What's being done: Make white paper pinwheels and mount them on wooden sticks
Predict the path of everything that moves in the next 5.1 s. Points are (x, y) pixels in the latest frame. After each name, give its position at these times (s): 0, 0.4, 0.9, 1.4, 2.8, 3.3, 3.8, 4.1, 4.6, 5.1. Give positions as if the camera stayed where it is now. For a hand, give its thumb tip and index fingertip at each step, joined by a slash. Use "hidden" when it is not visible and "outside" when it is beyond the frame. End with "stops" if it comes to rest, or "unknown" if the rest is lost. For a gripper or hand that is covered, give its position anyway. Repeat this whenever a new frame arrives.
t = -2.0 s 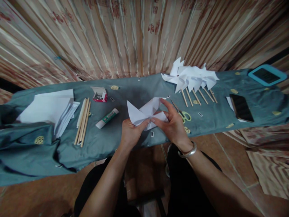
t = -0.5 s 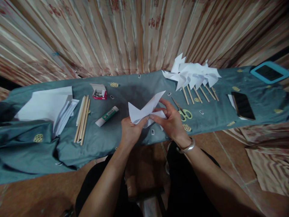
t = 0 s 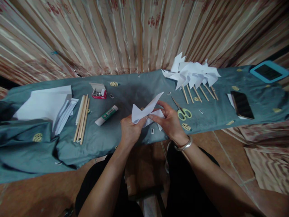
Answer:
white paper pinwheel: (148, 113) (147, 113) (145, 114) (146, 113) (150, 117) (139, 121) (138, 123) (141, 123) (146, 120) (147, 124)
left hand: (147, 117)/(145, 117) (145, 116)/(144, 118) (147, 117)/(144, 114) (145, 117)/(144, 114) (87, 115)/(89, 113) (138, 131)/(136, 124) (137, 128)/(137, 124) (140, 128)/(140, 125) (87, 115)/(89, 114) (88, 120)/(87, 120)
right hand: (148, 115)/(153, 102) (147, 115)/(153, 104) (147, 115)/(151, 104) (146, 115)/(151, 104) (151, 118)/(155, 107) (139, 123)/(143, 114) (145, 126)/(145, 127) (140, 127)/(145, 127) (149, 121)/(151, 122) (149, 125)/(151, 126)

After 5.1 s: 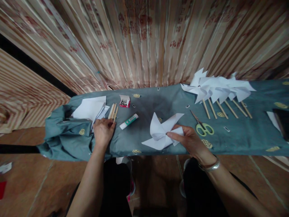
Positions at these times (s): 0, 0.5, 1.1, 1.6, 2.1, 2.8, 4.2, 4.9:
white paper pinwheel: (164, 133) (166, 137) (181, 134) (190, 136) (189, 138) (189, 138) (194, 136) (199, 143)
wooden stick: hidden (141, 120) (162, 133) (168, 135) (167, 138) (168, 138) (161, 127) (170, 142)
left hand: (115, 123)/(114, 123) (137, 127)/(137, 127) (163, 136)/(162, 137) (168, 136)/(168, 140) (167, 138)/(168, 143) (167, 137)/(168, 144) (161, 129)/(161, 133) (170, 141)/(171, 149)
right hand: (166, 134)/(167, 135) (168, 138)/(167, 141) (185, 133)/(179, 131) (194, 134)/(187, 130) (194, 137)/(188, 131) (195, 138)/(190, 131) (200, 131)/(195, 129) (200, 142)/(193, 135)

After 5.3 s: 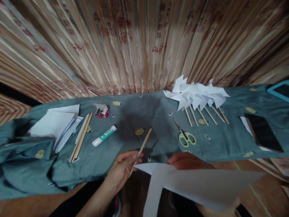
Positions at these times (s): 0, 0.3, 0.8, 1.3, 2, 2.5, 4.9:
white paper pinwheel: (176, 176) (177, 178) (177, 174) (175, 171) (156, 139) (140, 142) (159, 174)
wooden stick: (140, 152) (155, 160) (158, 162) (158, 162) (139, 174) (135, 181) (146, 164)
left hand: (142, 156)/(143, 157) (147, 173)/(145, 178) (148, 172)/(147, 179) (150, 169)/(151, 176) (150, 162)/(149, 165) (140, 175)/(142, 169) (139, 174)/(143, 178)

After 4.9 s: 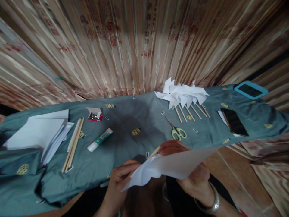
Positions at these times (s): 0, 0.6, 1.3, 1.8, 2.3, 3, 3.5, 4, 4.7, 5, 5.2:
white paper pinwheel: (160, 166) (162, 166) (148, 145) (143, 148) stops
wooden stick: (147, 160) (147, 161) (142, 181) (143, 186) (146, 184) (147, 182) (147, 183) (146, 183) (146, 182) stops
left hand: (141, 171)/(145, 173) (141, 170)/(143, 176) (148, 172)/(146, 183) (148, 180)/(146, 173) (151, 176)/(150, 173) (152, 173)/(152, 174) (151, 175)/(154, 180) (150, 176)/(153, 181) (149, 172)/(153, 181) stops
right hand: (167, 162)/(160, 158) (168, 161)/(162, 160) (149, 144)/(153, 144) (145, 148)/(148, 147) (146, 148)/(149, 144) (145, 149)/(147, 140) (145, 149)/(148, 140) (146, 149)/(146, 142) (146, 149)/(147, 143) stops

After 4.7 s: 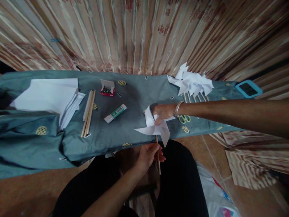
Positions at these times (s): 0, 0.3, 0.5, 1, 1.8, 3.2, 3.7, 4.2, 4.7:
white paper pinwheel: (155, 125) (154, 125) (155, 126) (155, 125) (155, 126) (158, 108) (158, 99) (159, 97) (160, 96)
wooden stick: (158, 149) (158, 149) (158, 148) (158, 150) (157, 150) (157, 137) (158, 125) stops
left hand: (163, 142)/(162, 150) (163, 142)/(162, 151) (162, 142)/(162, 150) (163, 142)/(162, 150) (163, 143)/(162, 150) (164, 132)/(161, 138) (165, 120)/(162, 125) (164, 118)/(162, 124) (164, 117)/(162, 124)
right hand: (157, 126)/(155, 122) (156, 126)/(156, 123) (156, 125)/(156, 123) (156, 126)/(154, 123) (156, 125)/(155, 122) (185, 109)/(183, 104) (167, 112)/(166, 109) (165, 113)/(163, 115) (170, 107)/(167, 118)

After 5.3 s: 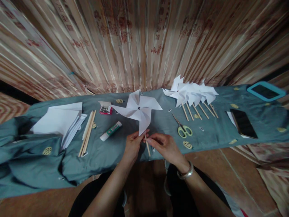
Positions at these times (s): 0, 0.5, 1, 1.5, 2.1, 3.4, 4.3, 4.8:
white paper pinwheel: (139, 108) (140, 105) (150, 109) (149, 108) (145, 107) (146, 107) (152, 112) (151, 111)
wooden stick: (145, 136) (145, 130) (148, 134) (147, 133) (146, 131) (146, 135) (149, 139) (148, 137)
left hand: (149, 131)/(149, 133) (147, 133)/(146, 131) (151, 138)/(150, 135) (150, 137)/(149, 135) (148, 136)/(147, 133) (149, 136)/(148, 133) (152, 142)/(151, 138) (152, 140)/(150, 137)
right hand: (147, 140)/(146, 142) (139, 145)/(143, 150) (173, 111)/(173, 110) (169, 114)/(169, 115) (162, 119)/(162, 122) (148, 128)/(151, 132) (169, 112)/(168, 110) (168, 113)/(167, 113)

